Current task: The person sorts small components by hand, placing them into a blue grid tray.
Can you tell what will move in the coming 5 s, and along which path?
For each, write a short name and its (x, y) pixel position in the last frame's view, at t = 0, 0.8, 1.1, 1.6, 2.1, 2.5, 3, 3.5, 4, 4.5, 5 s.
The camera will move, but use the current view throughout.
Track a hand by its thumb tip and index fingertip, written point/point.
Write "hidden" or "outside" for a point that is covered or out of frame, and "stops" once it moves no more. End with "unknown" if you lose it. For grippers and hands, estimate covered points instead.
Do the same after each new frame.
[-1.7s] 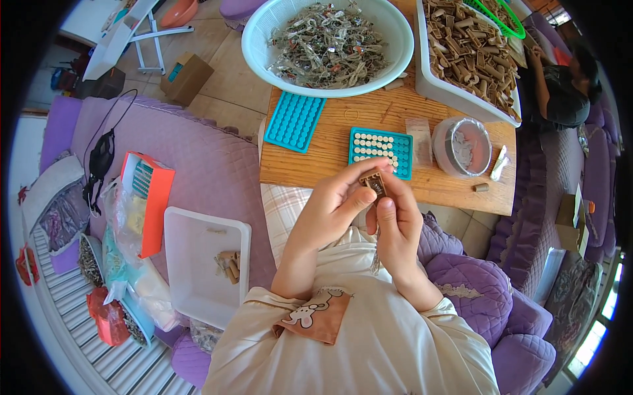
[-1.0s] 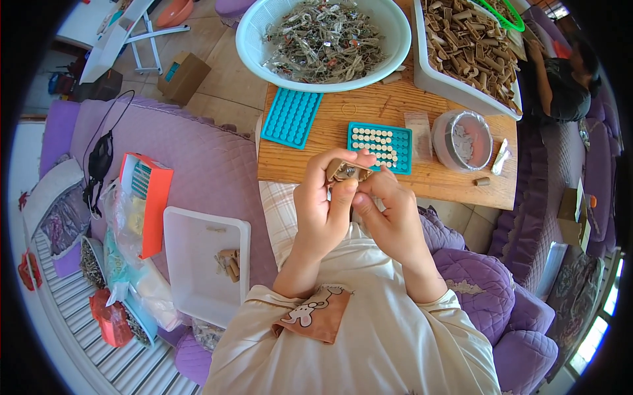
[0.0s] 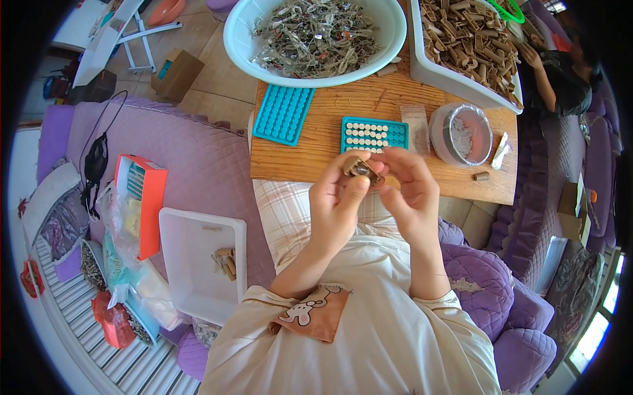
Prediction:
brown cork-shaped casing half: (363, 171) (341, 160) (350, 165) (350, 168) (359, 170) (350, 174) (351, 174) (359, 171) (349, 170) (362, 175) (367, 176)
left hand: (362, 177)/(362, 151) (341, 160)/(335, 139) (350, 164)/(347, 144) (352, 167)/(353, 148) (360, 173)/(361, 152) (352, 171)/(356, 155) (352, 170)/(357, 157) (361, 172)/(367, 158) (351, 168)/(358, 159) (365, 173)/(370, 162) (371, 178)/(376, 165)
right hand: (388, 182)/(392, 151) (396, 157)/(399, 141) (395, 148)/(397, 136) (393, 145)/(392, 138) (374, 166)/(380, 157) (395, 154)/(398, 142) (391, 155)/(392, 142) (372, 170)/(373, 162) (395, 160)/(396, 150) (396, 162)/(399, 153) (380, 176)/(382, 171)

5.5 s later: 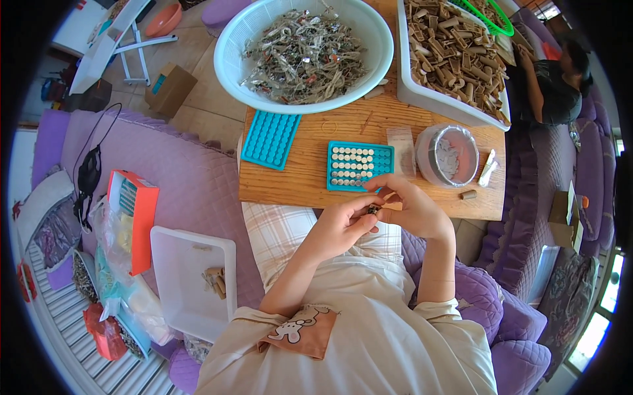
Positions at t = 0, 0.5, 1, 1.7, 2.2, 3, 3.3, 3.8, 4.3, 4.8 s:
brown cork-shaped casing half: (373, 210) (346, 198) (344, 194) (328, 184) (323, 163) (336, 165) (348, 168) (348, 181) (322, 176) (319, 175)
brown casing cover half: hidden hidden hidden (436, 72) (348, 167) (356, 171) (358, 169) (350, 183) (323, 176) (321, 175)
left hand: (376, 218)/(381, 203) (350, 204)/(355, 187) (348, 200)/(351, 180) (317, 181)/(323, 163) (311, 166)/(313, 142) (341, 177)/(334, 148) (348, 181)/(342, 153) (356, 196)/(353, 158) (308, 177)/(329, 159) (306, 174)/(329, 159)
right hand: (379, 214)/(371, 186) (463, 61)/(467, 58) (464, 54)/(470, 50) (447, 76)/(444, 68) (356, 181)/(364, 164) (351, 188)/(360, 167) (354, 183)/(364, 163) (342, 195)/(349, 178) (409, 174)/(407, 168) (438, 148)/(440, 143)

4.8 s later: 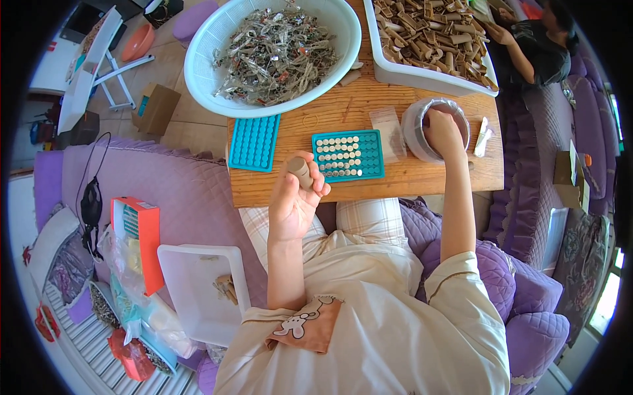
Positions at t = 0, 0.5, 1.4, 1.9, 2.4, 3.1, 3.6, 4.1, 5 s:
brown cork-shaped casing half: (301, 173) (307, 175) (313, 181) (319, 184) (330, 194) (341, 199) (343, 201) (235, 208) (217, 267)
brown casing cover half: (303, 173) (309, 175) (315, 181) (321, 184) (332, 194) (343, 199) (344, 201) (236, 208) (217, 267)
small clear plastic tab: hidden (439, 119) (454, 114) (388, 129) (340, 176) (344, 188) (347, 188) hidden hidden
left hand: (286, 174)/(309, 155) (295, 174)/(317, 159) (302, 179)/(322, 166) (293, 180)/(319, 165) (305, 195)/(325, 169) (322, 196)/(344, 172) (330, 192)/(346, 176) (236, 221)/(232, 203) (281, 98)/(282, 88)
right hand: (426, 123)/(428, 118) (446, 121)/(443, 119) (455, 114)/(450, 110) (397, 125)/(389, 123) (353, 163)/(353, 160) (349, 189)/(349, 187) (351, 188)/(353, 188) (405, 79)/(399, 77) (430, 7)/outside

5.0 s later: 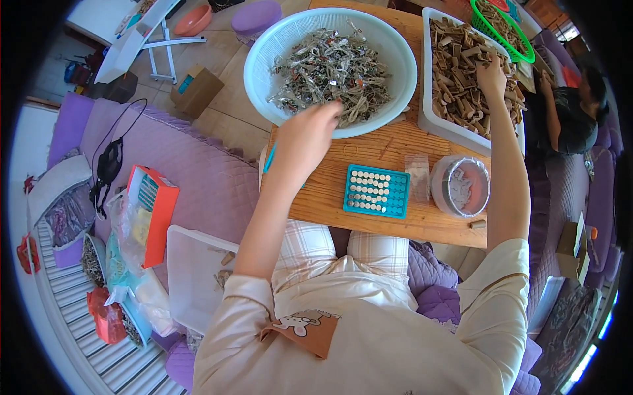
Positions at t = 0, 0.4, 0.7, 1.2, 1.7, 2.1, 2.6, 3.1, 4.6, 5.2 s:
brown cork-shaped casing half: hidden (498, 121) (486, 147) (443, 178) (411, 212) (406, 201) (379, 199) (376, 199) (362, 217) (353, 203)
LED wire string with switch: hidden hidden (324, 17) (400, 204) (377, 213) (378, 210) (371, 210) (367, 203) (363, 219) (356, 205)
left hand: (333, 123)/(336, 115) (361, 77)/(364, 71) (332, 16)/outside (397, 200)/(394, 184) (380, 218)/(369, 198) (378, 216)/(369, 199) (369, 206)/(357, 181) (367, 203)/(359, 178) (349, 231)/(376, 211) (352, 202)/(360, 190)
right hand: (480, 66)/(490, 58) (500, 121)/(499, 119) (493, 152)/(492, 150) (452, 187)/(444, 173) (420, 219)/(406, 211) (414, 209)/(403, 201) (382, 212)/(380, 191) (378, 211)/(373, 193) (364, 222)/(356, 225) (372, 213)/(380, 205)

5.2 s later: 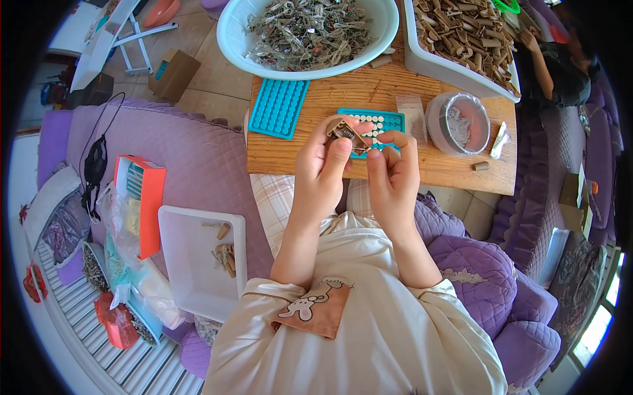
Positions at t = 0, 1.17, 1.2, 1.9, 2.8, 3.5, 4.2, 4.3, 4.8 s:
brown cork-shaped casing half: (348, 137) (339, 157) (340, 157) (347, 159) (354, 170) (349, 161) (358, 167) (357, 166) (345, 161)
left hand: (347, 135)/(355, 123) (336, 152)/(336, 131) (336, 152)/(336, 131) (349, 156)/(349, 139) (354, 170)/(364, 156) (353, 162)/(358, 146) (360, 170)/(364, 154) (360, 170)/(365, 155) (347, 159)/(357, 151)
right hand: (371, 152)/(379, 142) (389, 119)/(387, 109) (388, 119)/(385, 110) (360, 155)/(361, 143) (385, 127)/(386, 118) (362, 157)/(364, 151) (369, 168)/(369, 165) (370, 167)/(368, 165) (391, 130)/(390, 123)

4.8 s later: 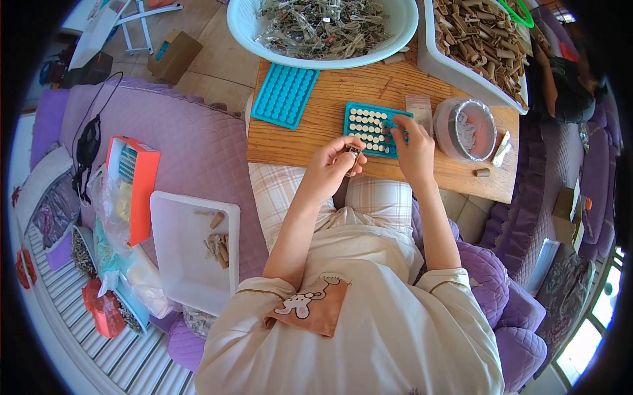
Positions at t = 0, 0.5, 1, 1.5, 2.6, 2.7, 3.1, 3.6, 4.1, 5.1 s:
brown cork-shaped casing half: (351, 156) (357, 159) (365, 163) (373, 167) (366, 172) (364, 167) (354, 153) (349, 155) (348, 157) (343, 160)
brown casing cover half: hidden hidden hidden hidden hidden hidden (466, 39) (380, 150) (361, 158) (348, 162)
left hand: (354, 154)/(364, 147) (359, 157)/(368, 147) (365, 167)/(373, 154) (373, 170)/(379, 163) (369, 171)/(376, 155) (368, 166)/(374, 151) (340, 142)/(355, 127) (343, 158)/(343, 127) (353, 169)/(350, 138) (338, 161)/(358, 146)
right hand: (399, 129)/(399, 121) (388, 144)/(393, 136) (378, 164)/(380, 160) (378, 169)/(375, 149) (456, 18)/(462, 16) (457, 18)/(461, 16) (464, 49)/(468, 36) (379, 163)/(381, 144) (359, 171)/(366, 151) (337, 177)/(349, 164)

